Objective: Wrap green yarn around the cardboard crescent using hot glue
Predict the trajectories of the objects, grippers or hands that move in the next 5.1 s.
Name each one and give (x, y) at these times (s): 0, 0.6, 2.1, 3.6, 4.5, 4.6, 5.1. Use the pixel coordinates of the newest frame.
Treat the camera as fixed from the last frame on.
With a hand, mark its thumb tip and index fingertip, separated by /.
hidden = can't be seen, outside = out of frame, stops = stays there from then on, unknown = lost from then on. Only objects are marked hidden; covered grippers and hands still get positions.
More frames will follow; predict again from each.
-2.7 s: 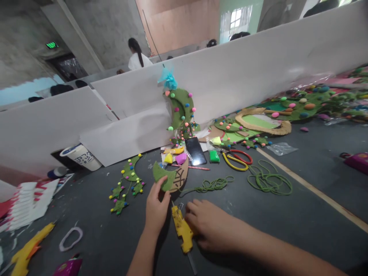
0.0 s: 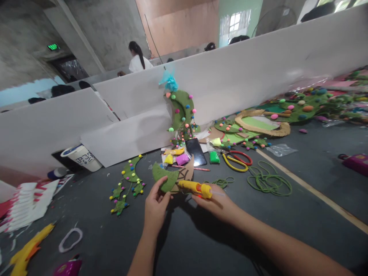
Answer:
cardboard crescent partly wrapped in green yarn: (174, 182) (161, 179) (188, 192) (185, 195) stops
yellow hot glue gun: (197, 189) (191, 213) (191, 238) stops
left hand: (171, 192)/(167, 178) (160, 188)/(154, 177) (182, 205)/(182, 187) (179, 204)/(180, 189) (180, 203)/(183, 191) (181, 203)/(183, 190) (184, 200)/(182, 188)
right hand: (194, 198)/(198, 203) (192, 222)/(195, 217) (195, 194)/(197, 197) (196, 196)/(197, 199) (195, 196)/(197, 195) stops

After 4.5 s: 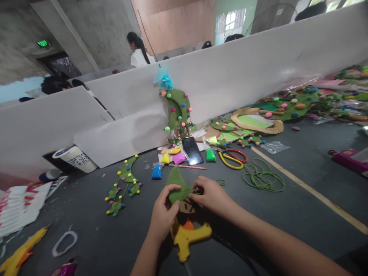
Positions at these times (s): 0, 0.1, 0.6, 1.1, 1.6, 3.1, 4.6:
cardboard crescent partly wrapped in green yarn: (183, 195) (184, 195) (184, 195) (184, 195) (185, 195) (182, 197) (161, 185)
yellow hot glue gun: (188, 236) (188, 236) (188, 236) (188, 236) (188, 236) (188, 236) (186, 245)
left hand: (177, 203)/(179, 190) (178, 202)/(180, 189) (180, 199)/(179, 187) (178, 200)/(179, 185) (173, 197)/(176, 186) (180, 202)/(181, 192) (157, 189)/(154, 181)
right hand: (192, 195)/(194, 193) (191, 195)/(194, 193) (191, 195)/(194, 194) (191, 195)/(195, 194) (193, 194)/(196, 194) (189, 198)/(194, 197) (196, 245)/(191, 234)

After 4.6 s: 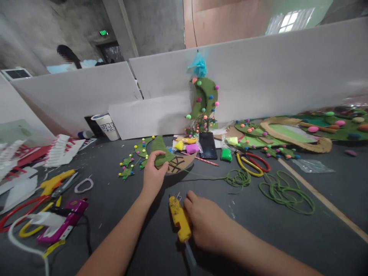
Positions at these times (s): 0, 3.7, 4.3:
cardboard crescent partly wrapped in green yarn: (170, 161) (176, 173) (177, 174)
yellow hot glue gun: (181, 220) hidden (208, 179)
left hand: (165, 163)/(165, 155) (174, 175)/(170, 167) (174, 176)/(172, 168)

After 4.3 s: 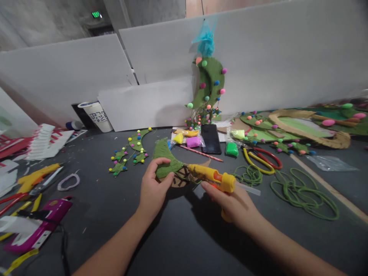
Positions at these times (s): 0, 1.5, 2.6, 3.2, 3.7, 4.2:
cardboard crescent partly wrapped in green yarn: (175, 171) (176, 171) (175, 170) (176, 171) (166, 164) (186, 179)
yellow hot glue gun: (214, 179) (215, 177) (213, 180) (219, 175) (183, 226) (192, 227)
left hand: (171, 173)/(169, 164) (172, 173)/(169, 163) (171, 173)/(168, 163) (171, 172)/(167, 162) (161, 166)/(156, 156) (182, 181)/(180, 170)
right hand: (204, 184)/(205, 194) (204, 182)/(207, 193) (203, 186)/(201, 194) (207, 179)/(209, 187) (199, 235)/(190, 225) (199, 193)/(200, 196)

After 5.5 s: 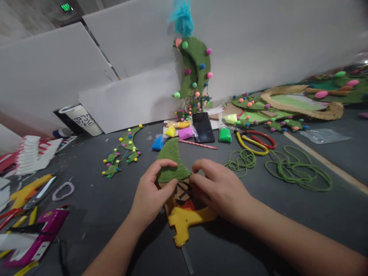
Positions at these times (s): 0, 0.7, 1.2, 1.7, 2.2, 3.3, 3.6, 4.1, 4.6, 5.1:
cardboard crescent partly wrapped in green yarn: (178, 178) (180, 181) (179, 177) (179, 180) (182, 184) (183, 188) stops
left hand: (174, 180)/(174, 168) (174, 180)/(173, 168) (173, 175)/(176, 169) (177, 177)/(174, 170) (180, 181)/(175, 162) (180, 182)/(170, 155) (182, 180)/(168, 151) (184, 181)/(171, 155) (173, 169)/(167, 153) (176, 174)/(167, 165)
right hand: (194, 183)/(194, 187) (198, 175)/(200, 179) (195, 179)/(197, 183) (195, 180)/(196, 184) (194, 182)/(194, 187) (192, 181)/(196, 188) (191, 182)/(197, 189) (190, 181)/(196, 187) (190, 178)/(195, 185) (188, 181)/(193, 187)

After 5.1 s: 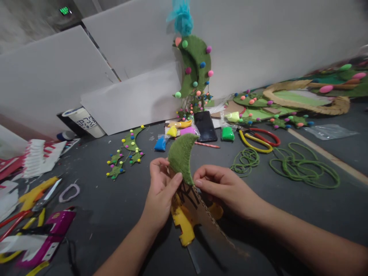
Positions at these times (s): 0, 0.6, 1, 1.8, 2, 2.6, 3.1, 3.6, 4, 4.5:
cardboard crescent partly wrapped in green yarn: (189, 188) (183, 195) (185, 195) (190, 191) (190, 192) (200, 192) (199, 194) (202, 199) (186, 180) (169, 158)
green yarn strand: (246, 162) (247, 163) (247, 163) (250, 161) (250, 160) (245, 161) (244, 164) (241, 162) (235, 162) (239, 168)
left hand: (181, 174)/(171, 165) (186, 182)/(174, 162) (181, 185)/(180, 154) (188, 189)/(191, 165) (187, 193)/(193, 167) (171, 163)/(164, 185) (187, 187)/(187, 161) (188, 199)/(202, 179) (178, 184)/(182, 162) (164, 165)/(164, 145)
right hand: (193, 181)/(198, 187) (188, 193)/(190, 202) (190, 194)/(190, 201) (195, 185)/(200, 186) (195, 188)/(198, 168) (209, 188)/(204, 182) (207, 189)/(199, 182) (208, 195)/(199, 188) (202, 173)/(202, 165) (200, 217)/(196, 208)

